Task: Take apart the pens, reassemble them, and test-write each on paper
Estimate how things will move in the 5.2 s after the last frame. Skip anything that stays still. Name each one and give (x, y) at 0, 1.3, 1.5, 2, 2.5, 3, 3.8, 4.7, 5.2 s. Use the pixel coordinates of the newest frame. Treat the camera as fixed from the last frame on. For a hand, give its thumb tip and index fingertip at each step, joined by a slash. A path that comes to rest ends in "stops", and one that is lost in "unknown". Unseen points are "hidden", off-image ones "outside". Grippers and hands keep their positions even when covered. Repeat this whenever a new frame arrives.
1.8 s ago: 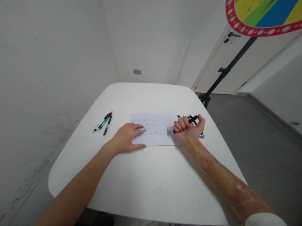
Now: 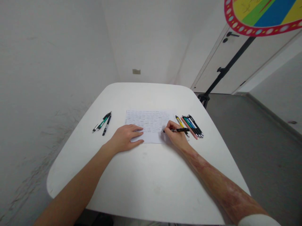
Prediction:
black click pen: (177, 131) (176, 131) (176, 131) (177, 131) (177, 131) (178, 131) (174, 127) (178, 123) (188, 111)
right hand: (164, 129)/(168, 133) (166, 130)/(170, 134) (166, 130)/(170, 134) (166, 130)/(171, 134) (167, 129)/(172, 133) (168, 129)/(173, 133) (166, 125)/(165, 120) (176, 126)/(173, 116) (185, 116)/(180, 113)

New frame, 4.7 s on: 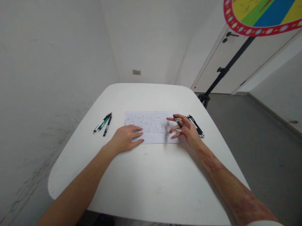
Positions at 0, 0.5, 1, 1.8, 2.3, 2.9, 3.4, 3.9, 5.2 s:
black click pen: (179, 123) (189, 111) (185, 121) stops
black pen with dark blue grip and white markings: (108, 126) (108, 126) (108, 126) (108, 126) (109, 123) (110, 120) (150, 136) stops
left hand: (142, 140)/(143, 137) (142, 140)/(142, 136) (142, 140)/(142, 136) (143, 140)/(143, 136) (117, 119)/(113, 118) (110, 120)/(108, 122) (149, 137)/(147, 136) stops
right hand: (177, 126)/(174, 116) (186, 116)/(181, 113) (183, 122)/(189, 128) (181, 125)/(180, 116) (176, 125)/(178, 116) (163, 136)/(159, 133) (162, 132)/(161, 136) (161, 133)/(162, 140) (160, 135)/(159, 139)

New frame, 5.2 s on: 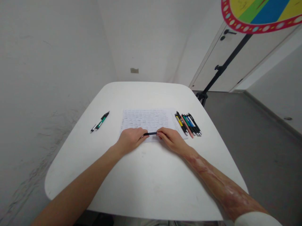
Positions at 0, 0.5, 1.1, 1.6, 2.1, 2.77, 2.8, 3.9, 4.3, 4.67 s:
black pen with dark blue grip and white markings: (146, 134) (145, 135) (145, 135) (144, 135) (142, 136) (140, 135) (140, 135) (138, 134) stops
left hand: (148, 137)/(146, 134) (147, 136)/(146, 135) (147, 135)/(145, 135) (151, 137)/(144, 136) (151, 137)/(141, 139) (149, 136)/(140, 138) stops

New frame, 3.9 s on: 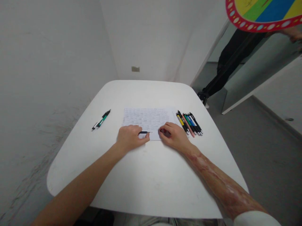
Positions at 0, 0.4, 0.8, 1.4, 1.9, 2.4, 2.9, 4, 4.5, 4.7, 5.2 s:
black pen with dark blue grip and white markings: (139, 132) (139, 133) (139, 132) (144, 133) (141, 133) (132, 132) (131, 138) stops
thin pen ink refill: hidden hidden hidden hidden (156, 131) (164, 128) (162, 130) (144, 126) (144, 131) (145, 131) (150, 133)
left hand: (146, 133)/(139, 135) (146, 133)/(139, 135) (147, 133)/(139, 135) (151, 138)/(146, 136) (148, 134)/(145, 133) (138, 130)/(136, 131) (135, 126)/(129, 133) (139, 131)/(137, 133) (143, 137)/(139, 140) (143, 137)/(138, 138) (131, 123)/(127, 127)
right hand: (160, 132)/(160, 133) (161, 134)/(159, 131) (160, 134)/(158, 130) (157, 136)/(155, 137) (163, 134)/(161, 135) (168, 130)/(168, 131) (165, 132)/(165, 133) (161, 129)/(162, 131) (153, 134)/(157, 137) (153, 135)/(158, 137) (171, 121)/(171, 127)

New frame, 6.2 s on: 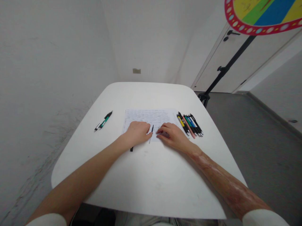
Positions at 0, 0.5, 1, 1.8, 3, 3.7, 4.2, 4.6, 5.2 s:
black pen with dark blue grip and white markings: (133, 140) hidden hidden hidden (138, 131) (142, 132) (142, 130) (147, 134) (146, 133)
thin pen ink refill: (151, 134) (152, 130) (153, 133) (154, 134) (170, 125) (171, 126) (169, 127) (158, 133) hidden
tiny pen spring: (157, 134) (162, 128) (161, 130) (159, 132) hidden hidden hidden hidden hidden
left hand: (151, 132)/(146, 133) (149, 132)/(147, 133) (149, 135)/(148, 135) (151, 135)/(150, 136) (140, 130)/(138, 130) (145, 133)/(143, 132) (144, 131)/(143, 130) (148, 136)/(147, 134) (149, 135)/(147, 134)
right hand: (158, 136)/(157, 135) (162, 129)/(162, 128) (162, 130)/(162, 129) (159, 133)/(160, 130) (170, 125)/(171, 125) (171, 126)/(172, 126) (168, 128)/(169, 127) (156, 138)/(157, 133) (160, 134)/(160, 132)

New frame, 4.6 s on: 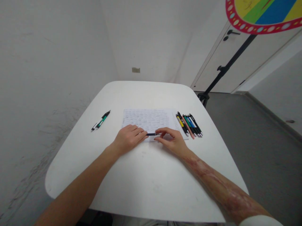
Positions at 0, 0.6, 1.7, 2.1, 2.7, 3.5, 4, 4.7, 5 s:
black pen with dark blue grip and white markings: (145, 134) (144, 134) (145, 134) (146, 135) (149, 136) (150, 136) (153, 133) (160, 129) (181, 120)
right hand: (155, 139)/(155, 133) (158, 134)/(158, 132) (157, 135)/(156, 134) (157, 133)/(158, 138) (158, 134)/(162, 140) (160, 131)/(165, 141) (158, 133)/(156, 133) (163, 131)/(158, 129) (179, 117)/(175, 118)

